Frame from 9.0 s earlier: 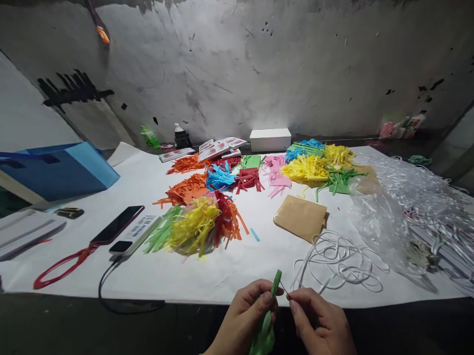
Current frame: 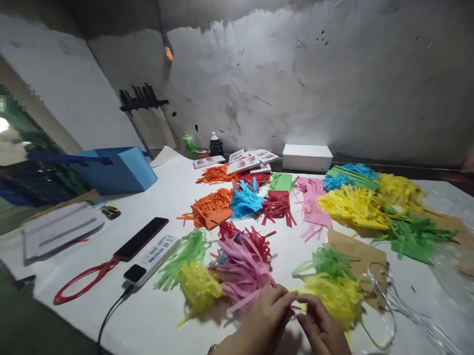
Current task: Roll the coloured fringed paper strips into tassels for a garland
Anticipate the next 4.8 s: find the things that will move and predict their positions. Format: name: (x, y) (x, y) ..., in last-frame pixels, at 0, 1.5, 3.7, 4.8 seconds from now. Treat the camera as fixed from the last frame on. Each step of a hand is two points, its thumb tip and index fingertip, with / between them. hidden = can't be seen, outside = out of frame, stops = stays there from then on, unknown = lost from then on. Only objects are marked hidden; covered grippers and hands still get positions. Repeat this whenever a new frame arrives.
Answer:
pink paper tassel: (246, 273) (305, 316) outside outside
red paper tassel: (248, 242) (248, 242) (250, 272) (315, 354)
white string: hidden (422, 334) (410, 323) (437, 345)
left hand: (291, 310)/(301, 298) (299, 297)/(298, 294) (250, 234)/(259, 224) (327, 303)/(329, 294)

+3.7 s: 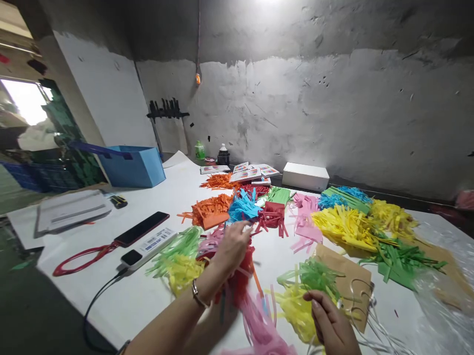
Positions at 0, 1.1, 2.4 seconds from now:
red paper tassel: (237, 271) (284, 341) (278, 337)
white string: (378, 330) (392, 342) (396, 345)
left hand: (242, 236)/(252, 228) (301, 296)/(306, 295) (292, 297)/(289, 309)
right hand: (313, 299)/(304, 300) (308, 310)/(299, 314) (309, 304)/(303, 320)

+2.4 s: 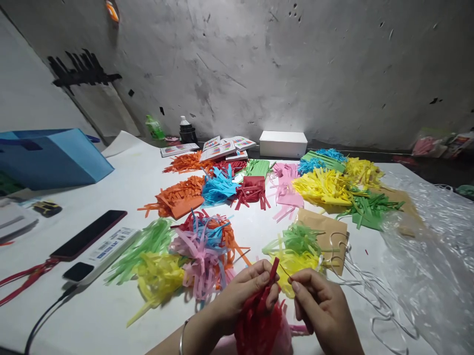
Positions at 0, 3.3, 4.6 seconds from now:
red paper tassel: (261, 318) (270, 350) (270, 350)
blue paper tassel: (211, 232) (243, 241) (232, 248)
left hand: (273, 274)/(271, 284) (248, 240)/(247, 243) (273, 270)/(276, 272)

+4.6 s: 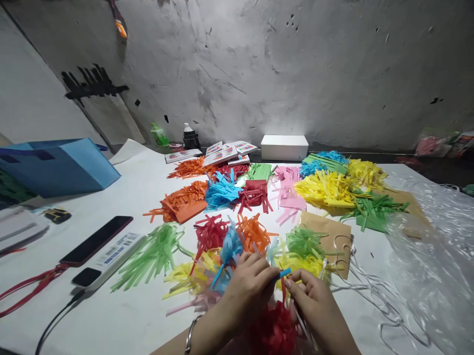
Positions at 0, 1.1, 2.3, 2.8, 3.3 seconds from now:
blue paper tassel: (236, 251) (341, 312) (312, 353) outside outside
orange paper tassel: (253, 234) (228, 235) (270, 328) (271, 323) (275, 338)
white string: (378, 301) (347, 259) (397, 318) (400, 319) (401, 322)
left hand: (277, 273)/(280, 276) (221, 237)/(223, 233) (284, 285)/(283, 285) (285, 284)/(284, 283) (284, 306)/(291, 310)
right hand: (283, 276)/(286, 290) (357, 258)/(351, 262) (292, 295)/(286, 310) (290, 294)/(294, 319) (287, 288)/(288, 299)

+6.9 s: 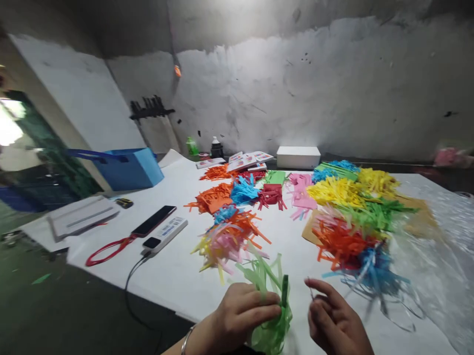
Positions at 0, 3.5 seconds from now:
left hand: (266, 321)/(284, 317) (207, 235)/(208, 230)

